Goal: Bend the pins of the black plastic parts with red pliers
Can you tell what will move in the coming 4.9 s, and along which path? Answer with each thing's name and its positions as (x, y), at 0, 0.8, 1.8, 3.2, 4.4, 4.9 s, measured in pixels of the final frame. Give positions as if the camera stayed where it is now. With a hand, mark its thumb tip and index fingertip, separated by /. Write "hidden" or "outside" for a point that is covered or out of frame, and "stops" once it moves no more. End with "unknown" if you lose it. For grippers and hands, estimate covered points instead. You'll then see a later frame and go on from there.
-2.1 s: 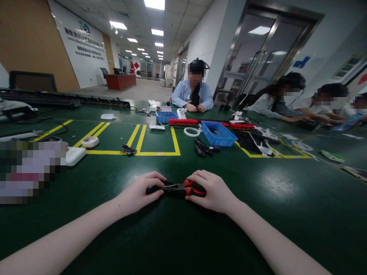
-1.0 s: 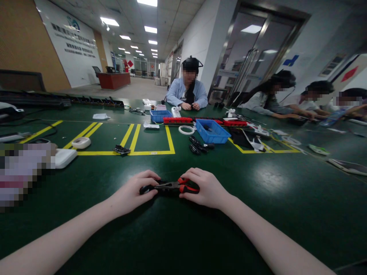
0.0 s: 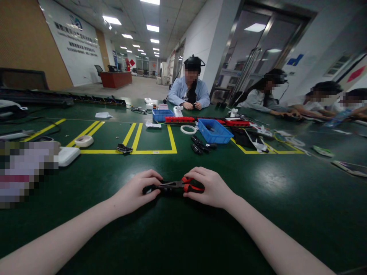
right hand: (186, 195)/(184, 179) (185, 196)/(183, 181) (185, 195)/(184, 179) (185, 195)/(183, 180) (188, 186)/(183, 172) (184, 190)/(180, 175)

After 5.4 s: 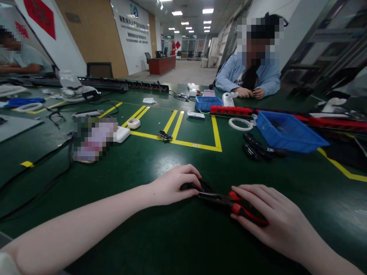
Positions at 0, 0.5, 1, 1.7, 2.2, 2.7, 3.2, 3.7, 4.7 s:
red-handled needle-nose pliers: (235, 203) (240, 206) (239, 216) (238, 234) (256, 222) (238, 215) (239, 196) (240, 197) (261, 206)
black plastic part with metal pins: (196, 187) (201, 188) (204, 191) (203, 191) (199, 184) (197, 182) (196, 179) (191, 181) (196, 190)
left hand: (198, 193)/(202, 191) (199, 193)/(202, 190) (198, 194)/(203, 192) (197, 194)/(201, 193) (193, 185)/(196, 184) (193, 183)/(194, 182) (194, 182)/(192, 183) (191, 181)/(190, 183) (199, 193)/(197, 190)

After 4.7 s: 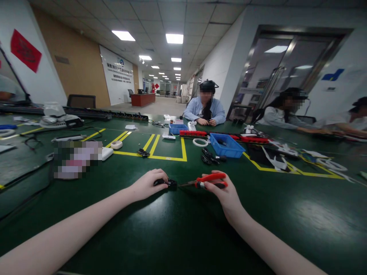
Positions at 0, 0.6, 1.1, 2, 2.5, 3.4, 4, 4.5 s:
red-handled needle-nose pliers: (202, 182) (211, 180) (216, 178) (217, 181) stops
black plastic part with metal pins: (166, 184) (175, 184) (189, 179) (190, 178) (188, 182) stops
left hand: (169, 185)/(168, 184) (178, 186)/(178, 185) (197, 184)/(193, 182) (194, 182)/(192, 176) (198, 189)/(195, 183) (196, 188)/(192, 185) stops
right hand: (206, 179)/(212, 171) (221, 174)/(219, 172) (225, 174)/(224, 172) (224, 175)/(225, 173) (224, 174)/(223, 173) stops

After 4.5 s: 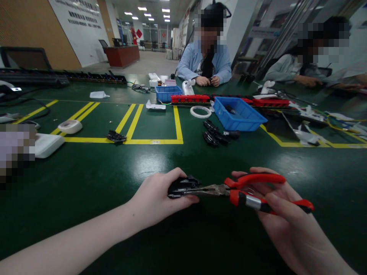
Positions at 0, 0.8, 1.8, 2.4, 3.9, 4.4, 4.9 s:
red-handled needle-nose pliers: (236, 192) (238, 193) (233, 192) (232, 196) (218, 194) (225, 199) (227, 194)
black plastic part with metal pins: (183, 187) (184, 189) (185, 191) (186, 192) (181, 195) (181, 195) (178, 193)
right hand: (262, 183)/(252, 170) (262, 185)/(256, 170) (253, 181)/(246, 169) (248, 191)/(245, 171) (227, 220)/(205, 215) (221, 235)/(210, 221) (183, 196)/(181, 197)

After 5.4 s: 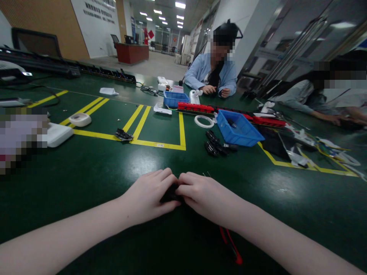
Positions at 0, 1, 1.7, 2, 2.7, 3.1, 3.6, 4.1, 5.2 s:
left hand: (176, 201)/(177, 189) (177, 203)/(177, 188) (175, 200)/(179, 187) (174, 202)/(181, 189) (170, 198)/(182, 188) stops
right hand: (183, 195)/(179, 199) (191, 198)/(182, 197) (186, 204)/(184, 200) (185, 205)/(184, 201) (182, 206)/(185, 201) (183, 204)/(186, 204) (190, 195)/(189, 200) (192, 197)/(181, 200) (186, 199)/(182, 203)

